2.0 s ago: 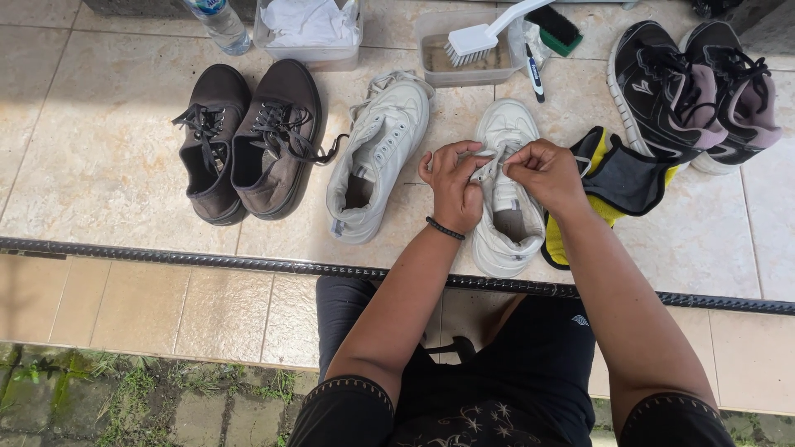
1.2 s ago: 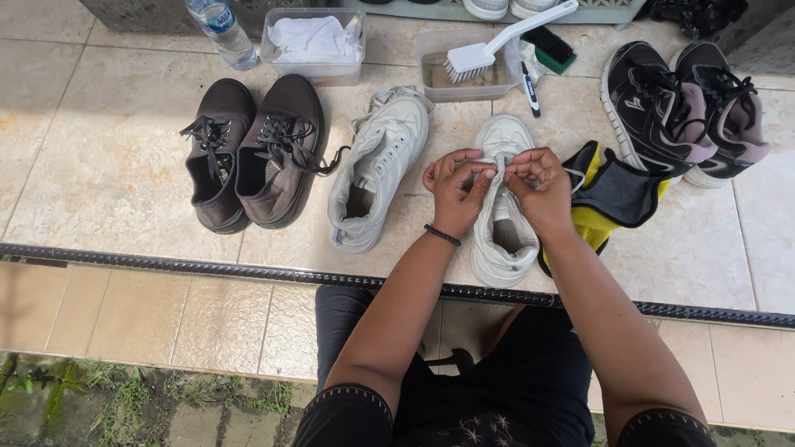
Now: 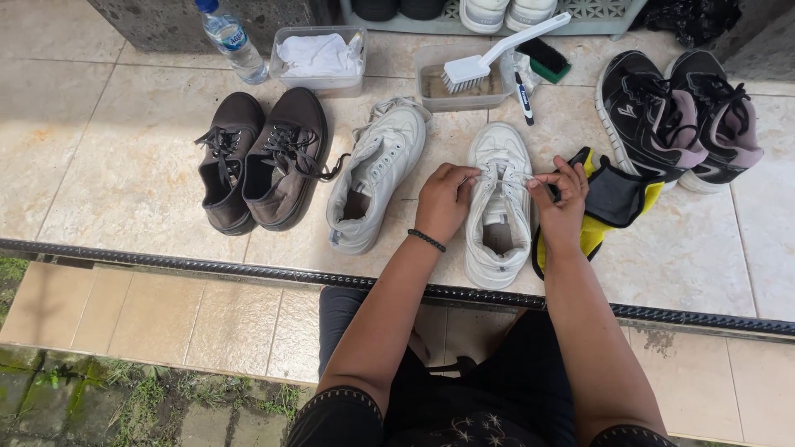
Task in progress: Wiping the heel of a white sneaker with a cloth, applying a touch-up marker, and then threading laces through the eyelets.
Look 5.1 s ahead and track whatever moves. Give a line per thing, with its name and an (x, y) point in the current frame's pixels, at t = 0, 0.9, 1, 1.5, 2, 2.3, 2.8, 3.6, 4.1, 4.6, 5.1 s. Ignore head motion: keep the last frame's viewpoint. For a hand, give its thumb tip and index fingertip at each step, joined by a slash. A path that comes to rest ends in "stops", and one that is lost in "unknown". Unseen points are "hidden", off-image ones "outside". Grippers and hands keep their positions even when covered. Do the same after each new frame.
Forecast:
white shoelace: (502, 178) (497, 176) (497, 176) (496, 180) (496, 179) (492, 176) (494, 175) (479, 176) (482, 177) (471, 181) (465, 183)
left hand: (468, 179)/(477, 174) (448, 176)/(447, 163) (469, 177)/(471, 165) (466, 179)/(467, 179) (477, 185)/(478, 181) (444, 181)/(448, 181) (465, 179)/(467, 178) (439, 180)/(438, 177) (452, 182)/(452, 186) (449, 190)/(456, 197) (449, 187)/(450, 195)
right hand: (528, 179)/(536, 178) (543, 173)/(543, 185) (539, 175)/(541, 184) (542, 185)/(553, 190) (537, 182)/(544, 177) (536, 185)/(538, 184) (532, 195)/(529, 180) (534, 190)/(539, 180) (512, 201)/(528, 180) (515, 211)/(527, 185) (522, 215)/(528, 192)

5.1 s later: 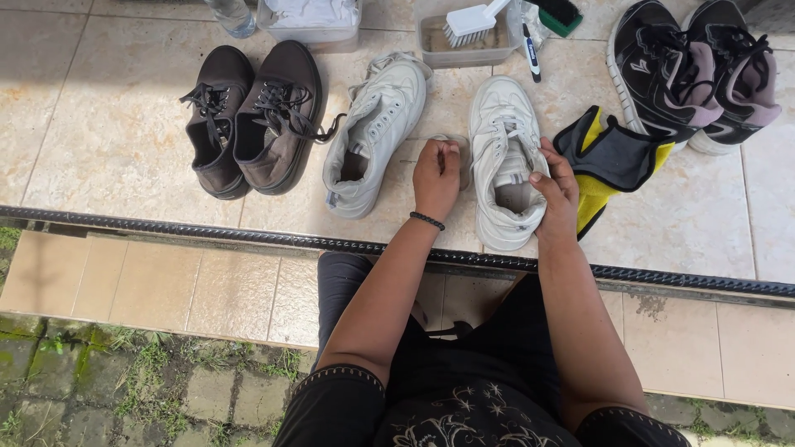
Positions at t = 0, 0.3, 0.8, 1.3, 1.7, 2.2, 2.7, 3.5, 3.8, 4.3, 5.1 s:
white shoelace: (471, 143) (474, 144) (470, 141) (477, 116) (478, 125) (492, 117) (501, 96) (521, 138) (527, 143) (517, 141) (517, 142)
left hand: (454, 148)/(455, 156) (481, 149)/(478, 154) (464, 147)/(461, 136) (456, 100)/(459, 90) (455, 118)/(461, 101) (497, 123)/(493, 123) (503, 83)/(509, 81) (519, 158)/(525, 133) (513, 156)/(514, 156) (480, 147)/(476, 132) (517, 152)/(513, 147)
right hand: (530, 177)/(536, 152) (531, 177)/(536, 154) (533, 177)/(538, 153) (535, 180)/(537, 153) (533, 178)/(536, 154) (529, 173)/(536, 149) (532, 174)/(539, 150) (542, 140)/(533, 143) (577, 123)/(568, 124) (574, 126)/(568, 129) (535, 139)/(532, 140)

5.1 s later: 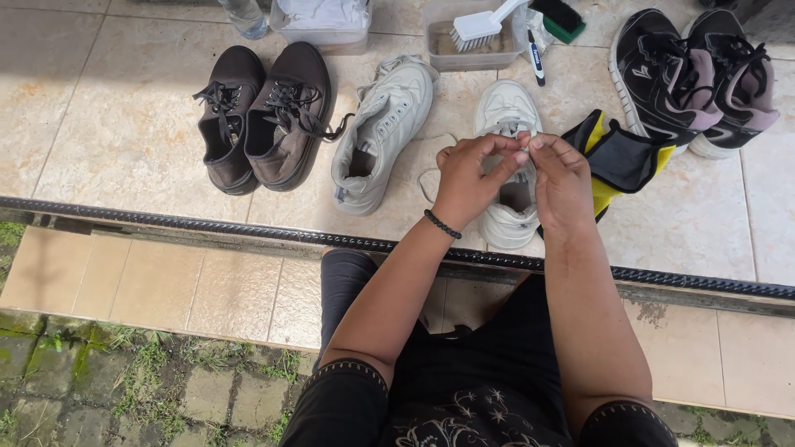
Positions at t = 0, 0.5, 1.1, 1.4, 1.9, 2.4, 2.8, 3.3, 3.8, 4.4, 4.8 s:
white shoelace: (519, 144) (523, 155) (510, 144) (509, 136) (500, 130) (507, 134) (507, 134) (519, 131) stops
left hand: (519, 153)/(515, 148) (500, 167)/(494, 172) (437, 161)/(434, 164) (428, 152)/(428, 132) (475, 132)/(482, 123) (509, 173)/(491, 145) (493, 179)/(496, 158) (513, 132)/(524, 121) (516, 125)/(536, 111) (524, 138)/(526, 138) (523, 140)/(522, 144)
right hand: (537, 141)/(533, 142) (570, 131)/(562, 131) (627, 120)/(623, 112) (610, 115)/(610, 112) (512, 138)/(518, 116) (527, 154)/(535, 133) (546, 148)/(536, 136) stops

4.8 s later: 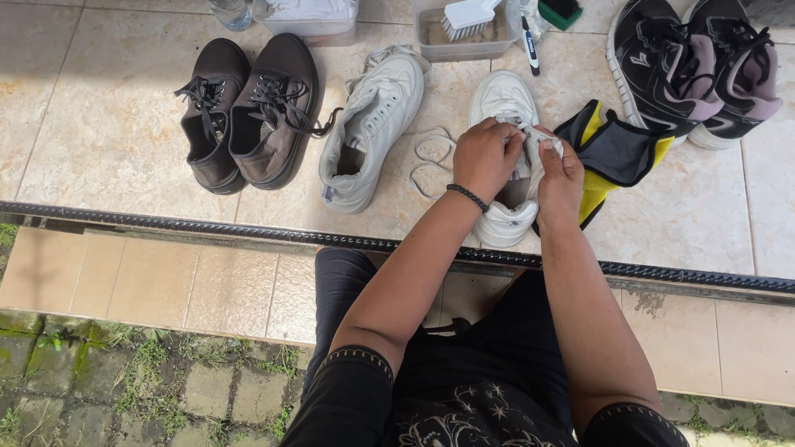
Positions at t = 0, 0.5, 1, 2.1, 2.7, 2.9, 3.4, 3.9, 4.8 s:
left hand: (518, 135)/(517, 139) (521, 134)/(519, 137) (522, 140)/(512, 130) (476, 167)/(469, 154) (473, 162)/(458, 127) (473, 163)/(457, 128) (473, 162)/(471, 138) (486, 171)/(479, 138) (492, 186)/(484, 139)
right hand: (546, 140)/(535, 131) (565, 135)/(539, 125) (550, 125)/(542, 127) (593, 116)/(595, 108) (542, 147)/(538, 141) (592, 119)/(589, 118) (530, 140)/(531, 131) (532, 139)/(532, 130) (544, 136)/(539, 131)

